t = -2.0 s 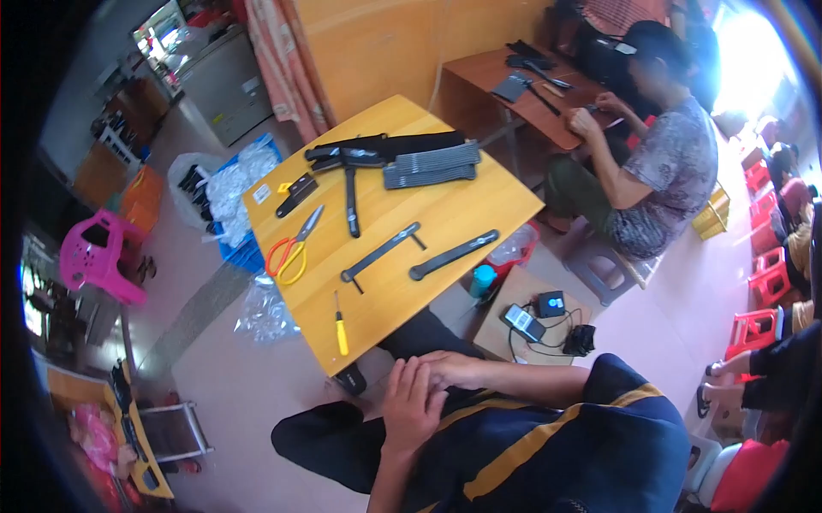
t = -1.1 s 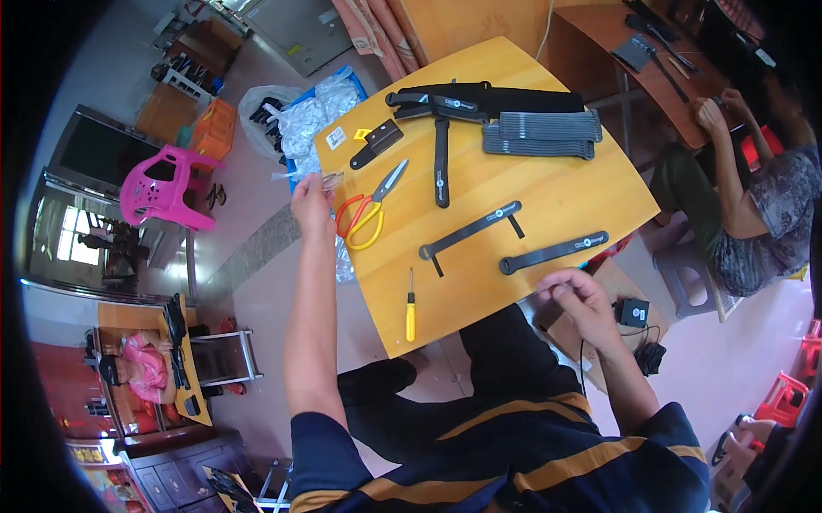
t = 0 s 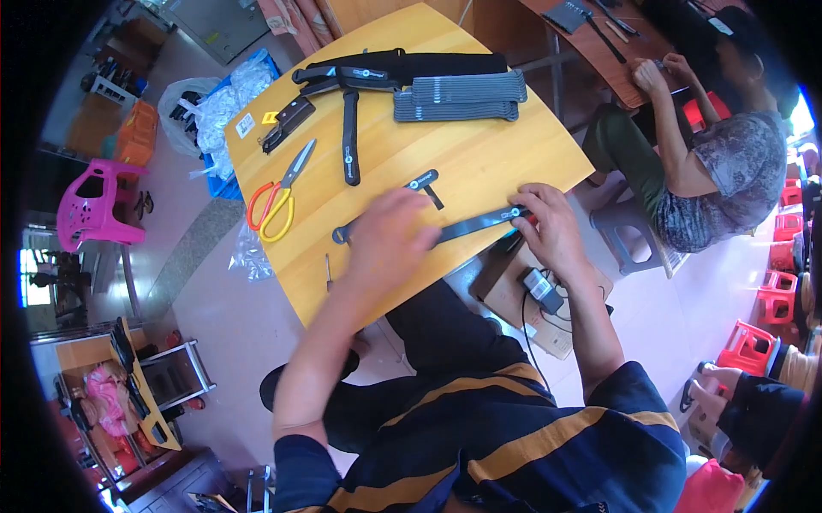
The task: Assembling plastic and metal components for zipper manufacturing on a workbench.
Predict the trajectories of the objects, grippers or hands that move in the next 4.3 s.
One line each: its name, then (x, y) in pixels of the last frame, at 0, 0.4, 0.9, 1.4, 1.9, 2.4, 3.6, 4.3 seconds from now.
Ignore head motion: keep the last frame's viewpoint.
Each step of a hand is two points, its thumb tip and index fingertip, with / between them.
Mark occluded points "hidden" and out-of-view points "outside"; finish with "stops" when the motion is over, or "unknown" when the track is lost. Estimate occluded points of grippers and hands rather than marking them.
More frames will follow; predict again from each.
small stack of black hook-and-loop straps: (475, 223) (488, 284) (437, 337) (432, 349) (428, 366) (423, 370) (418, 361) (423, 363)
left hand: (431, 230)/(424, 202) (478, 296)/(473, 270) (442, 347)/(433, 330) (434, 355)/(423, 344) (432, 369)/(425, 363) (421, 368)/(415, 361) (421, 366)/(415, 361) (422, 366)/(418, 370)
right hand: (516, 222)/(517, 195) (513, 281)/(512, 249) (466, 310)/(452, 300) (445, 341)/(437, 329) (438, 368)/(429, 353) (431, 372)/(423, 358) (430, 356)/(421, 349) (431, 359)/(427, 351)

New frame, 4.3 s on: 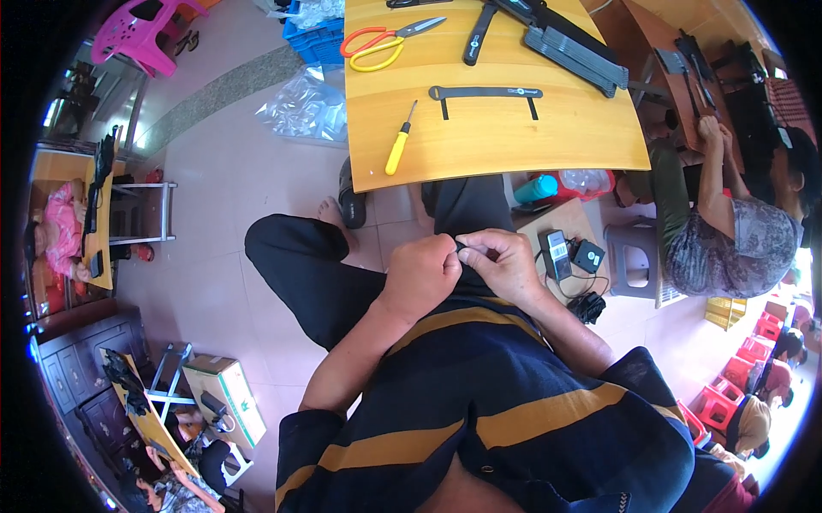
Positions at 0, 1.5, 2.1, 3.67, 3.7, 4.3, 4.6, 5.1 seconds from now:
small stack of black hook-and-loop straps: (459, 248) (455, 250) (455, 253) (580, 144) stops
single black strap with logo: hidden hidden hidden hidden hidden (453, 183) (454, 181) (490, 125)
left hand: (451, 254)/(447, 255) (453, 252)/(448, 254) (458, 254)/(454, 253) (395, 197)/(387, 192) (433, 204)/(425, 198) (455, 215)/(439, 186) (401, 168)/(396, 156) (435, 128)/(435, 122)
right hand: (461, 252)/(460, 242) (455, 250)/(459, 250) (464, 247)/(460, 244) (543, 172)/(511, 187) (520, 185)/(478, 206) (478, 193)/(470, 193) (484, 191)/(477, 189) (544, 122)/(538, 118)

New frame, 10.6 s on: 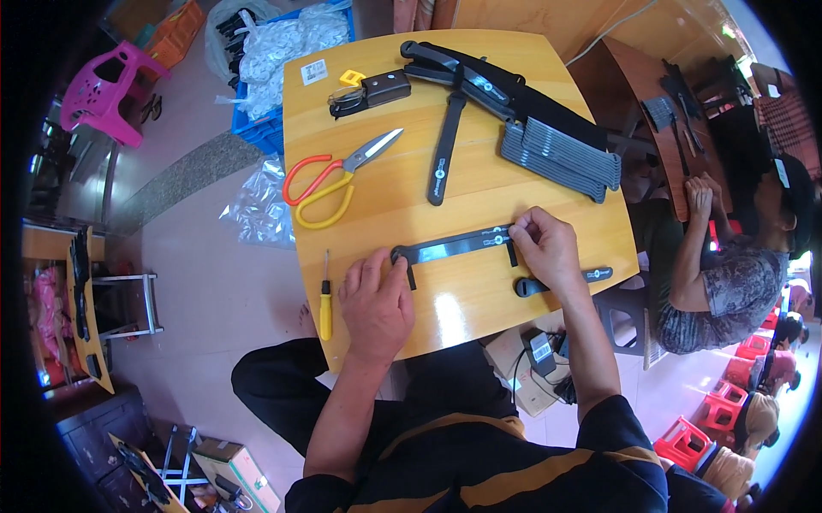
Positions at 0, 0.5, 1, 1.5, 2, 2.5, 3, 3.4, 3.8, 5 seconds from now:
small stack of black hook-and-loop straps: (563, 281) (563, 281) (563, 281) (563, 281) (563, 281) (563, 281) (563, 281) (563, 281) (563, 281) (543, 303)
left hand: (401, 283)/(400, 263) (401, 283)/(402, 260) (399, 280)/(400, 259) (398, 280)/(398, 259) (403, 275)/(403, 256) (400, 277)/(401, 257) (398, 274)/(398, 255) (483, 289)/(468, 236) (442, 284)/(408, 232) (456, 365)/(453, 344)
right hand: (514, 231)/(520, 231) (426, 313)/(425, 263) (445, 299)/(457, 238) (480, 282)/(499, 218) (433, 323)/(436, 254) (468, 296)/(471, 233) (493, 281)/(494, 223) (488, 282)/(492, 220) (488, 280)/(492, 219) (544, 315)/(545, 298)

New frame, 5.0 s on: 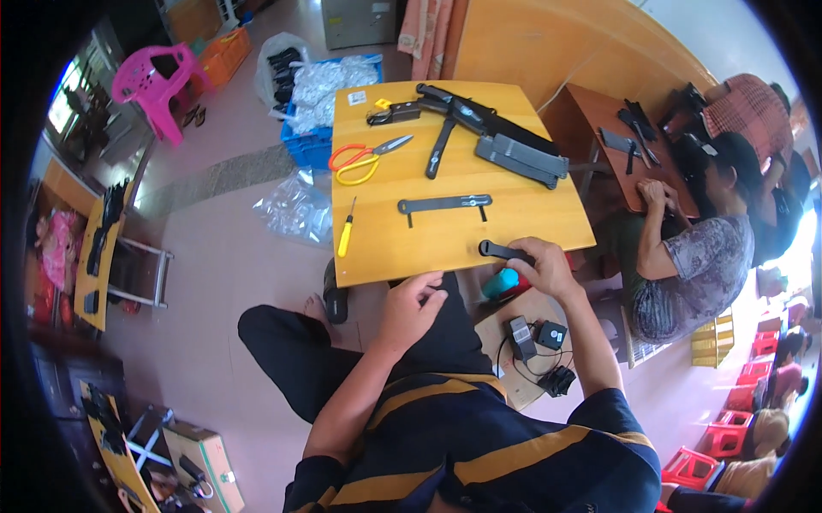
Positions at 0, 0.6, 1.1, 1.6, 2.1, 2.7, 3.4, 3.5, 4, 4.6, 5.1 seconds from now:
small stack of black hook-and-loop straps: (511, 254) (450, 303) (467, 291) (442, 315) (430, 327) (435, 329) (438, 327) (438, 328) (438, 335) stops
left hand: (440, 292)/(438, 275) (427, 284)/(430, 286) (439, 316)/(442, 304) (435, 319)/(435, 308) (427, 303)/(423, 292) (432, 305)/(430, 292) (439, 314)/(437, 302) (437, 314)/(435, 302) (433, 323)/(432, 316) (430, 330)/(430, 324) (436, 328)/(435, 323)
right hand: (513, 264)/(513, 250) (445, 316)/(448, 298) (499, 268)/(485, 276) (447, 306)/(448, 298) (438, 304)/(436, 289) (447, 297)/(447, 302) (449, 305)/(450, 311) (447, 307)/(450, 310) (444, 321)/(448, 323) (441, 331)/(447, 332) (441, 326)/(447, 331)

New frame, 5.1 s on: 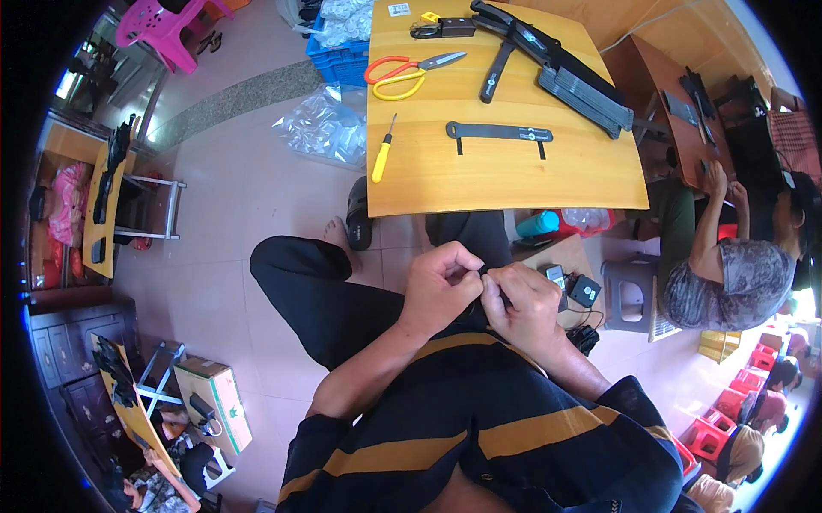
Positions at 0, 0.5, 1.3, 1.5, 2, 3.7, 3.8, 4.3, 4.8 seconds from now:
small stack of black hook-and-loop straps: (480, 290) (483, 284) (481, 277) (480, 272) (360, 214) (606, 176) stops
single black strap with logo: hidden hidden hidden hidden (512, 225) (483, 219) (481, 220) (487, 195) (503, 155)
left hand: (478, 277)/(479, 272) (479, 273)/(481, 264) (483, 265)/(480, 264) (485, 259)/(482, 258) (304, 212)/(302, 212) (469, 249)/(462, 239) (450, 231)/(442, 220) (429, 174)/(427, 169) (445, 155)/(439, 150)
right hand: (488, 279)/(495, 285) (496, 268)/(499, 269) (485, 265)/(500, 270) (494, 259)/(506, 265) (586, 230)/(579, 242) (479, 232)/(468, 235) (479, 234)/(468, 238) (512, 216)/(507, 219) (549, 157)/(545, 158)

